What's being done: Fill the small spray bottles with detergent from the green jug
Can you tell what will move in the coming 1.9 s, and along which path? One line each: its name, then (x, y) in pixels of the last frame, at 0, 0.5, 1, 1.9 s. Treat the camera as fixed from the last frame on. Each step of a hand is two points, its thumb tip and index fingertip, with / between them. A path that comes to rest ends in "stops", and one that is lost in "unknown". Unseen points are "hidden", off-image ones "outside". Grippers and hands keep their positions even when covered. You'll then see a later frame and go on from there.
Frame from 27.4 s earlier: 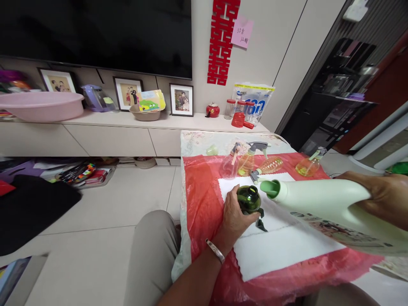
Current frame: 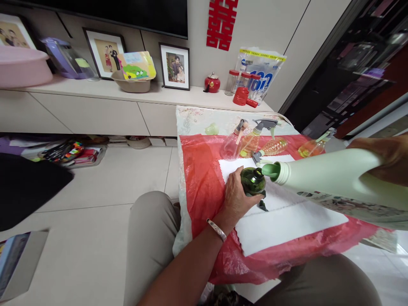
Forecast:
pale green detergent jug: hidden hidden (357, 167) (320, 169)
left hand: (261, 197)/(243, 168) (257, 197)/(241, 166) (258, 189)/(237, 165) (257, 192)/(232, 165)

